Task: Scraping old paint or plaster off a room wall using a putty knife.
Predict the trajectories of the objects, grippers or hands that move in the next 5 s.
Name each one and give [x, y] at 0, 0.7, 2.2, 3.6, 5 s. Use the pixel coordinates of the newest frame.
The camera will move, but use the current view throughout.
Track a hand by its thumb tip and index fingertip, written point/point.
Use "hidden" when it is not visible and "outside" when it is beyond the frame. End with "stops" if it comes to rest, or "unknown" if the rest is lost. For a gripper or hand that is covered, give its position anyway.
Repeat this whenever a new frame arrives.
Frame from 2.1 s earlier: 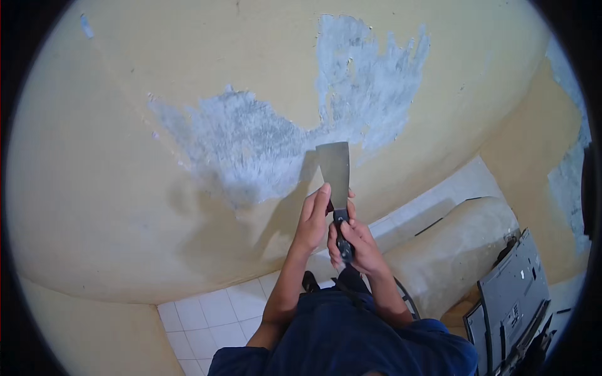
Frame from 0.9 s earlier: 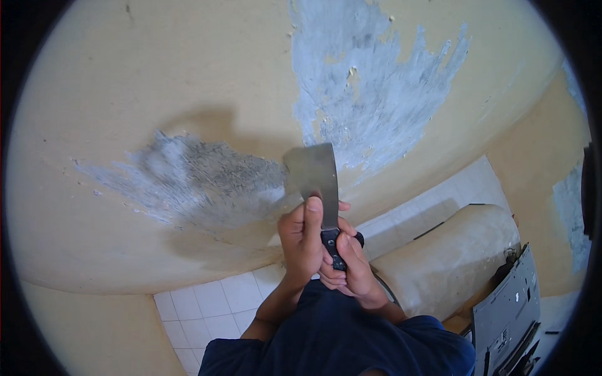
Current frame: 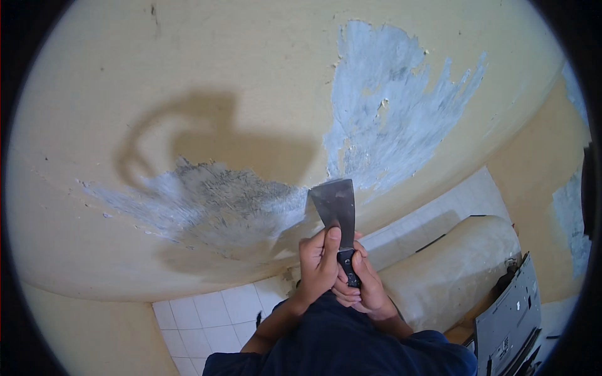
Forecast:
putty knife with black handle: [342, 224] [347, 226] [338, 218] [342, 269] [352, 312]
left hand: [335, 229]/[353, 235] [342, 224]/[361, 234] [332, 227]/[338, 235] [347, 273]/[354, 282] [307, 369]/[317, 332]
right hand: [360, 251]/[343, 276] [366, 252]/[351, 280] [359, 250]/[343, 274] [339, 296]/[343, 313] [342, 328]/[338, 315]

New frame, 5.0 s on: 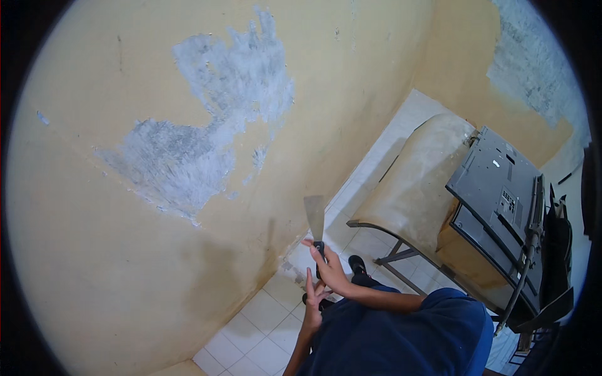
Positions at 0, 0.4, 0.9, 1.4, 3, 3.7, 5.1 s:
putty knife with black handle: [317, 230] [294, 195] [270, 147] [268, 147] [251, 144] stops
left hand: [309, 300]/[307, 271] [280, 255]/[288, 245] [261, 144]/[268, 138] [260, 143]/[275, 138] [237, 137]/[258, 132] [240, 137]/[263, 132] [241, 138]/[264, 137]
right hand: [316, 247]/[310, 240] [307, 210]/[298, 222] [280, 170]/[282, 181] [290, 159]/[295, 179] [274, 154]/[284, 173] [275, 154]/[284, 174] [274, 157]/[277, 182]

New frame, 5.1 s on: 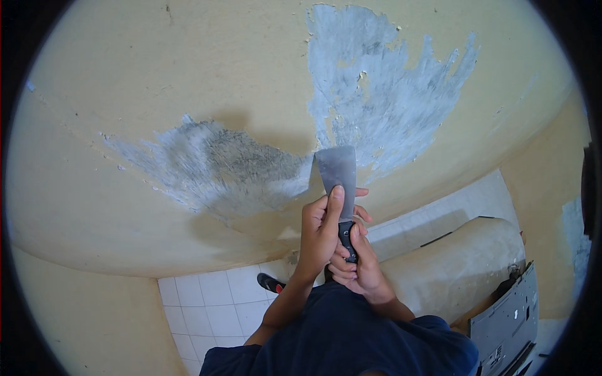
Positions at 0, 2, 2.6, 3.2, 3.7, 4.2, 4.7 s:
putty knife with black handle: [343, 198] hidden [368, 186] [336, 188] [343, 188] stops
left hand: [338, 187]/[364, 195] outside [418, 330]/[442, 270] [387, 214]/[350, 201] [401, 211]/[358, 201] [404, 201]/[366, 203] [401, 200]/[364, 200]

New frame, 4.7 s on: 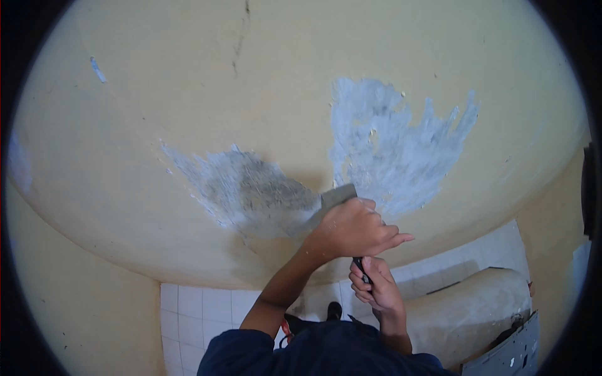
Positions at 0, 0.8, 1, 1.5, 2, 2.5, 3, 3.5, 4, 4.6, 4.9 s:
putty knife with black handle: [351, 227] [362, 232] [360, 231] [351, 229] [354, 230] [362, 246] [356, 228] [353, 231] [350, 241] [340, 235] [350, 226]
left hand: [403, 240]/[371, 237] [410, 244]/[382, 244] [412, 247]/[385, 243] [404, 245]/[375, 242] [404, 249]/[378, 244] [410, 269]/[377, 261] [401, 247]/[372, 239] [404, 251]/[374, 245] [399, 257]/[368, 254] [386, 249]/[357, 246] [399, 248]/[368, 241]
right hand: [368, 255]/[361, 275] [380, 259]/[370, 278] [382, 257]/[372, 275] [368, 256]/[357, 275] [372, 257]/[362, 278] [378, 269]/[368, 296] [371, 254]/[364, 279] [371, 258]/[365, 282] [364, 266]/[358, 289] [350, 257]/[344, 279] [364, 251]/[356, 275]

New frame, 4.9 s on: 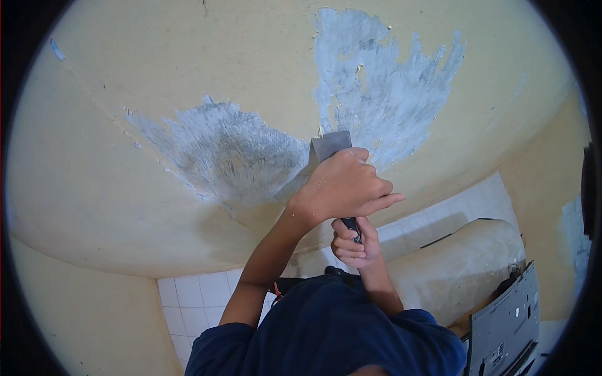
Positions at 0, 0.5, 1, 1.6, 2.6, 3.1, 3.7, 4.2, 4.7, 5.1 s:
putty knife with black handle: [340, 183] [341, 184] [332, 111] [332, 321] [319, 230] [339, 200] [350, 187] [351, 187] [347, 188] [347, 191]
left hand: [396, 201]/[362, 198] [392, 193]/[364, 189] [406, 126]/[372, 126] [284, 273]/[289, 274] [314, 246]/[327, 233] [336, 195]/[349, 199] [347, 177]/[365, 189] [344, 179]/[367, 191] [343, 183]/[363, 201] [339, 186]/[368, 201]
right hand: [359, 209]/[354, 236] [359, 207]/[358, 237] [355, 152]/[350, 191] [334, 324]/[343, 321] [324, 264]/[324, 263] [352, 230]/[341, 247] [370, 212]/[359, 234] [370, 213]/[358, 238] [363, 207]/[351, 226] [367, 215]/[360, 245]

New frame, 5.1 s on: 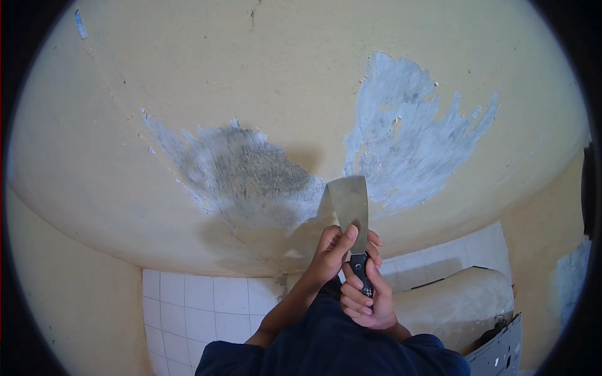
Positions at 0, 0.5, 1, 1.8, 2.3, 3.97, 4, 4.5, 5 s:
putty knife with black handle: [356, 229] [373, 234] [368, 233] [360, 229] [366, 245] [359, 239] [358, 237] [358, 234] [356, 223]
left hand: [349, 223]/[374, 242] [372, 232]/[389, 244] [369, 230]/[385, 241] [360, 218]/[378, 235] [364, 242]/[379, 246] [357, 241]/[376, 247] [356, 236]/[373, 244] [356, 233]/[373, 244] [355, 223]/[370, 234]
right hand: [370, 256]/[358, 283] [387, 259]/[375, 284] [383, 256]/[371, 281] [375, 253]/[363, 281] [380, 262]/[367, 291] [373, 262]/[355, 288] [372, 258]/[353, 285] [370, 259]/[350, 284] [369, 250]/[347, 275]

